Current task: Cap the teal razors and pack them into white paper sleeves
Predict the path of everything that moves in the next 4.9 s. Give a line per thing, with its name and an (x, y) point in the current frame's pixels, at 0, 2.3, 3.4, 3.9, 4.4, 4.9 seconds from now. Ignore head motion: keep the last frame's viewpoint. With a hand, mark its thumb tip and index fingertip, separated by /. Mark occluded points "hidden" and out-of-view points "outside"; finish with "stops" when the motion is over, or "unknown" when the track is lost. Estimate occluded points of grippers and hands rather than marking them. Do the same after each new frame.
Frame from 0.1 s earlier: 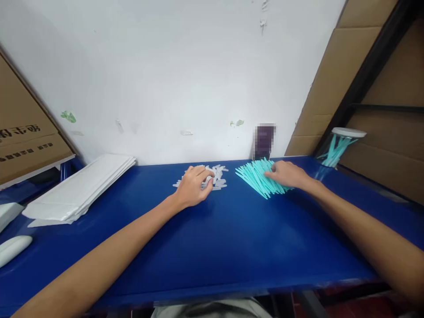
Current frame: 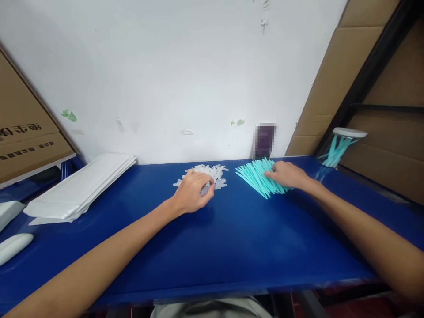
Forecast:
bunch of teal razors: hidden (230, 217) (226, 214) (225, 217) (223, 224) (220, 224)
left hand: (212, 187)/(211, 190) (203, 235)/(197, 237) (197, 200)/(194, 209) (208, 225)/(219, 206) (204, 236)/(218, 216) (207, 230)/(218, 205)
right hand: (265, 173)/(275, 179) (255, 178)/(266, 177) (241, 209)/(248, 209) (233, 208)/(241, 209) (231, 210)/(240, 210) (230, 211)/(238, 210)

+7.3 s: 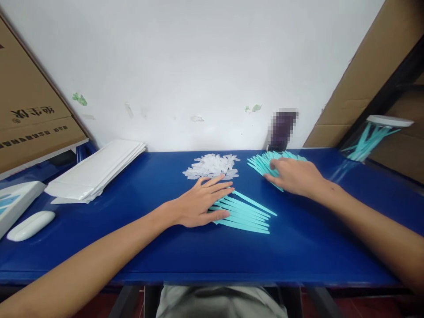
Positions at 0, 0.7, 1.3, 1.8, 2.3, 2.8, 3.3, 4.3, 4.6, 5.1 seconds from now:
teal razor: hidden hidden (254, 171) (245, 195) (253, 197) (253, 197) (253, 197) hidden hidden hidden
pair of teal razors: hidden hidden hidden hidden (259, 175) (253, 187) (253, 190) (249, 188) (250, 191) (251, 179)
left hand: (230, 217)/(239, 190) (225, 211)/(233, 190) (223, 202)/(229, 184) (225, 211)/(234, 189) (226, 216)/(236, 192) (221, 200)/(228, 184) (225, 193)/(230, 181) (214, 191)/(213, 187) (214, 187)/(214, 189) (216, 191)/(216, 193)
right hand: (265, 173)/(274, 171) (273, 170)/(280, 175) (262, 177)/(265, 179) (246, 197)/(251, 201) (263, 177)/(263, 180) (258, 190)/(263, 193) (261, 197)/(267, 198) (253, 193)/(258, 193) (257, 195)/(262, 195) (255, 184)/(260, 187)

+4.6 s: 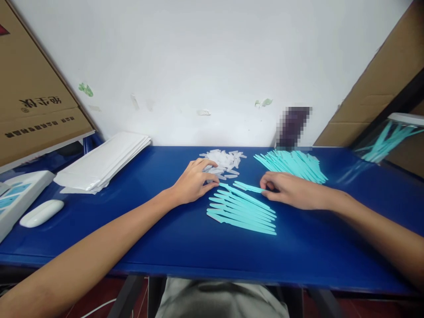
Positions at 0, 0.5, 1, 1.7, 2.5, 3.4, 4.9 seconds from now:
pair of teal razors: (255, 189) (256, 177) (254, 171) (253, 173) (254, 172) (255, 172) (252, 176)
left hand: (218, 184)/(218, 185) (220, 188)/(220, 190) (222, 187)/(220, 190) (204, 179)/(211, 181) (203, 185)/(214, 181) (207, 191)/(208, 193) (206, 187)/(209, 190)
right hand: (262, 194)/(267, 194) (261, 183)/(266, 186) (257, 178)/(253, 175) (256, 178)/(251, 177) (258, 177)/(258, 178) (260, 176)/(260, 178) (258, 180)/(254, 180)

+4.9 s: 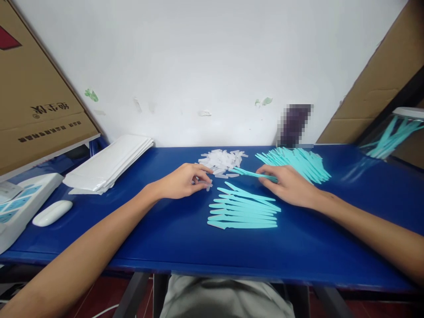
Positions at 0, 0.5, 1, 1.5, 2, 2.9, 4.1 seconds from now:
pair of teal razors: (254, 174) (255, 172) (248, 178) (249, 177) (248, 178) (245, 179) (243, 183)
clear razor cap: (208, 185) (209, 185) (213, 182) (212, 178) (214, 176) (221, 176) (223, 180)
left hand: (208, 185)/(211, 188) (207, 189)/(214, 190) (211, 184)/(216, 183) (211, 181)/(212, 180) (211, 178)/(211, 181) (215, 177)/(220, 176) (222, 185)/(216, 181)
right hand: (260, 178)/(256, 179) (261, 177)/(256, 174) (258, 181)/(249, 177) (258, 181)/(248, 177) (257, 182)/(246, 178) (257, 184)/(245, 178) (255, 187)/(243, 185)

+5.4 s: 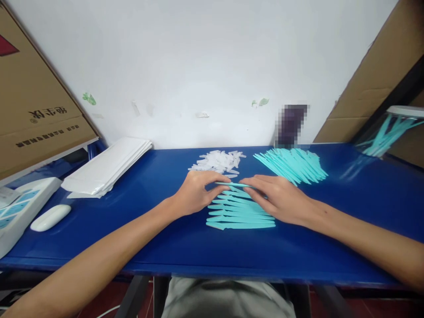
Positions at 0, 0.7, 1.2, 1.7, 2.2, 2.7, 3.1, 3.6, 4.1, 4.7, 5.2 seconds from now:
pair of teal razors: (237, 185) (253, 180) stops
pair of teal razors: hidden (249, 193) (246, 193) (255, 195) (252, 171) (256, 169) (251, 173) (246, 178) (246, 188) (244, 189) (245, 179)
clear razor cap: hidden (193, 181) (218, 186) (220, 186) (219, 190) stops
left hand: (230, 191)/(233, 183) (193, 183)/(196, 182) (217, 186)/(221, 180) (216, 187)/(221, 183) (217, 190)/(223, 184) (213, 182)/(217, 180) (209, 179)/(217, 179) (211, 185)/(214, 183) (213, 184)/(212, 184) (212, 184)/(220, 188) (216, 191)/(218, 193)
right hand: (248, 191)/(239, 186) (256, 186)/(257, 183) (253, 195)/(251, 194) (267, 200)/(276, 204) (260, 179)/(263, 183) (253, 185)/(258, 174) (255, 177)/(258, 182) (254, 180)/(254, 187) (253, 189)/(257, 197) (253, 192)/(247, 192) (255, 181)/(248, 181)

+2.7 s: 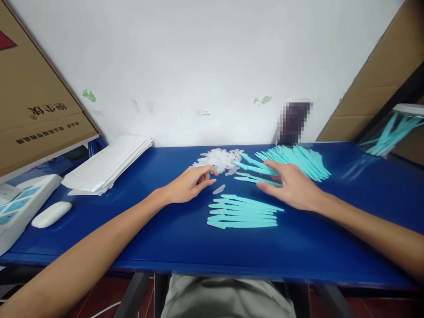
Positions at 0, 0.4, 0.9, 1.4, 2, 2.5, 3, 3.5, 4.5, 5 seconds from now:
pair of teal razors: (257, 167) (252, 171) (247, 177) (247, 186) (245, 188) (246, 177) (243, 182) (241, 185) (240, 179) (247, 176)
clear razor cap: (219, 189) (219, 189) (219, 189) (219, 189) (219, 189) (222, 189) (220, 185) (221, 185) (225, 177) (230, 173)
left hand: (214, 180)/(218, 178) (209, 177)/(217, 177) (211, 183)/(214, 181) (214, 182)/(213, 183) (213, 182)/(220, 186) (217, 189)/(218, 191) (214, 188)/(216, 189) (219, 187)/(219, 185) (220, 176)/(222, 177) (218, 177)/(219, 173)
right hand: (254, 183)/(259, 172) (256, 176)/(259, 180) (256, 179)/(255, 185) (254, 187)/(258, 195) (254, 190)/(248, 190) (256, 179)/(249, 179) (253, 184)/(244, 182) (252, 188)/(245, 186) (248, 183)/(245, 189) (255, 179)/(254, 182)

